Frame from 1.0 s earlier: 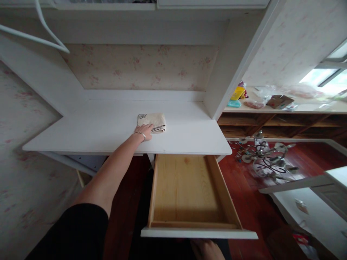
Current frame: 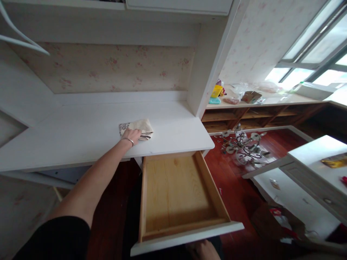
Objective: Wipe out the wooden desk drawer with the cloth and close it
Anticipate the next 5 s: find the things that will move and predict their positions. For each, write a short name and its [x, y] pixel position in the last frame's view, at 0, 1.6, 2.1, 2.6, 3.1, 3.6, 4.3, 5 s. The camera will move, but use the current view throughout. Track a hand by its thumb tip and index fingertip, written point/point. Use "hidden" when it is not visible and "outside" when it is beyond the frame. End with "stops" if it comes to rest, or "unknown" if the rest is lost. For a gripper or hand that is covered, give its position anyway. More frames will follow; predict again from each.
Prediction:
cream patterned cloth: [137, 130] [186, 168] [162, 171] [171, 184] [181, 199] [193, 187] [185, 168] [166, 190]
left hand: [138, 138]/[140, 135] [196, 184]/[199, 169] [164, 185]/[171, 174] unknown

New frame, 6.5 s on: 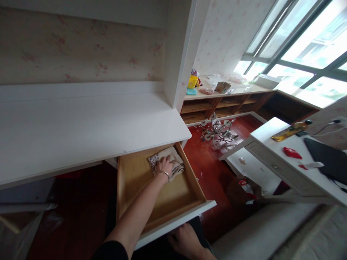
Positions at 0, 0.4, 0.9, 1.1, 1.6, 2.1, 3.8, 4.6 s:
cream patterned cloth: [166, 162] [164, 162] [143, 169] [144, 178] [147, 203] [168, 193] [144, 197] [176, 189]
left hand: [170, 166]/[175, 163] [163, 165]/[172, 160] [143, 175]/[150, 167] unknown

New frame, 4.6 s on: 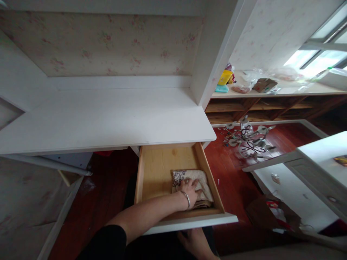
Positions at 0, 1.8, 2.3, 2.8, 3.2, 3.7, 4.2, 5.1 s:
cream patterned cloth: [191, 188] [159, 154] [169, 169] [181, 188] [191, 205] [148, 202] [152, 162] [167, 155]
left hand: [195, 201]/[201, 192] [164, 153]/[158, 150] unknown

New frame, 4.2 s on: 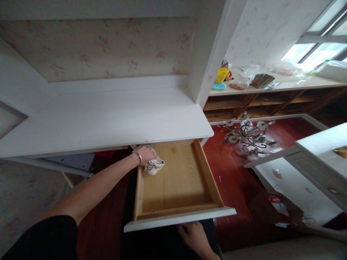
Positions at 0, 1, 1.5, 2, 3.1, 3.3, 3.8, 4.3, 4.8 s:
cream patterned cloth: [152, 160] [166, 153] [194, 153] [205, 193] [152, 158] [153, 158] [155, 175] [161, 154] [188, 151]
left hand: [148, 161]/[154, 159] [169, 153]/[165, 149] [197, 159]/[196, 150] [196, 204]/[204, 199] [150, 158]/[149, 160] [153, 160]/[154, 162] [153, 170]/[153, 165] [167, 154]/[165, 149] [191, 156]/[192, 149]

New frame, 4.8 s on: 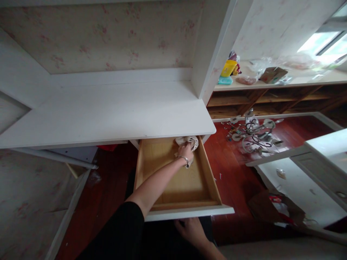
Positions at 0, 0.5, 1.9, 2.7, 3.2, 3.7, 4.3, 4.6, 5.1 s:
cream patterned cloth: [188, 147] [198, 167] [149, 155] [151, 153] [182, 149] [198, 174] [143, 191] [144, 158] [133, 183]
left hand: [190, 153]/[192, 146] [196, 178]/[202, 170] [149, 157]/[150, 159] [155, 153]/[152, 145] [188, 154]/[187, 143] [194, 183]/[203, 177] [145, 191]/[146, 192] [146, 160]/[146, 164] [134, 192]/[142, 187]

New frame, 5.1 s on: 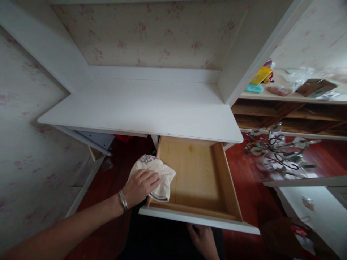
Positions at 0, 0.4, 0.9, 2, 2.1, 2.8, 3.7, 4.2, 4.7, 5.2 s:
cream patterned cloth: [153, 177] [160, 146] [176, 161] [232, 215] [253, 215] [223, 155] [237, 189] [228, 161] [240, 219] [170, 210]
left hand: [154, 185]/[162, 183] [156, 151]/[166, 146] unknown

